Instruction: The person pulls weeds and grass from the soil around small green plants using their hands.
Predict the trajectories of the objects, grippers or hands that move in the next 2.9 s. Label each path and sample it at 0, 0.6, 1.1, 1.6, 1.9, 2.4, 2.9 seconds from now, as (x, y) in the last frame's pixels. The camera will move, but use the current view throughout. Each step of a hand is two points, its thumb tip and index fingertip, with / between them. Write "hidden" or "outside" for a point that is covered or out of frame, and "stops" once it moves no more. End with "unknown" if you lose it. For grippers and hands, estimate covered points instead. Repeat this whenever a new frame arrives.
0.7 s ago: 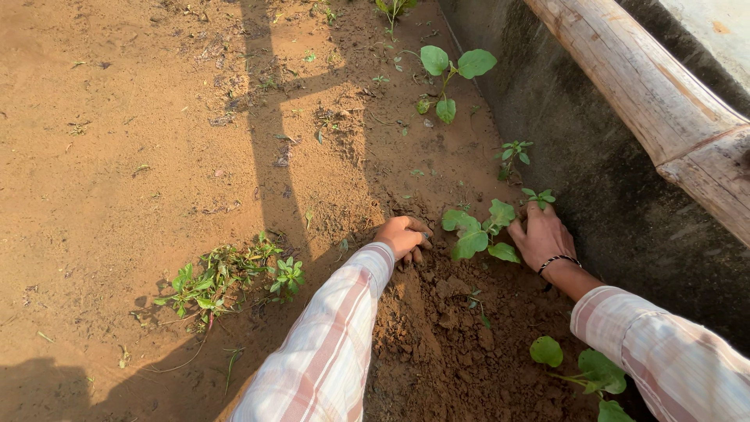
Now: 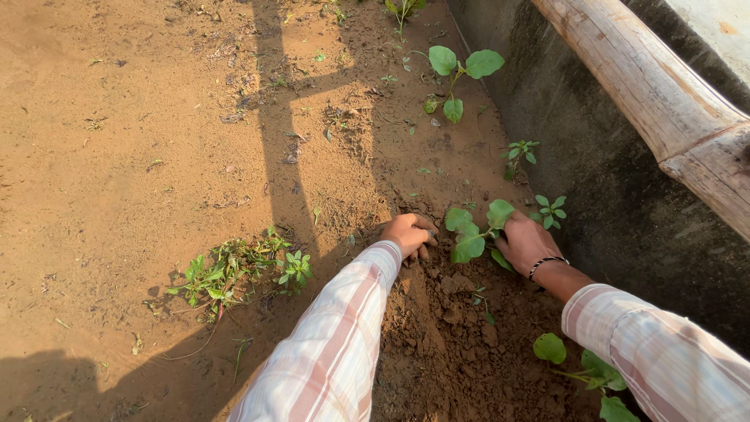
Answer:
small green weed sprig: (483, 305) (483, 305) (485, 318) (453, 269) (451, 256) (466, 273) (466, 273)
broad-leaved green seedling: (479, 232) (479, 232) (479, 232) (479, 232) (479, 232) (517, 236) hidden
left hand: (424, 236)/(433, 231) (392, 205)/(405, 213) (303, 246)/(300, 250) (412, 251)/(414, 240) (447, 273)/(442, 247) (433, 261)/(439, 256) (444, 247)/(452, 226)
right hand: (497, 239)/(503, 228) (416, 232)/(408, 219) (475, 301)/(486, 285) (454, 259)/(459, 254) (453, 243)/(460, 246) (525, 231)/(502, 224) (491, 251)/(476, 219)

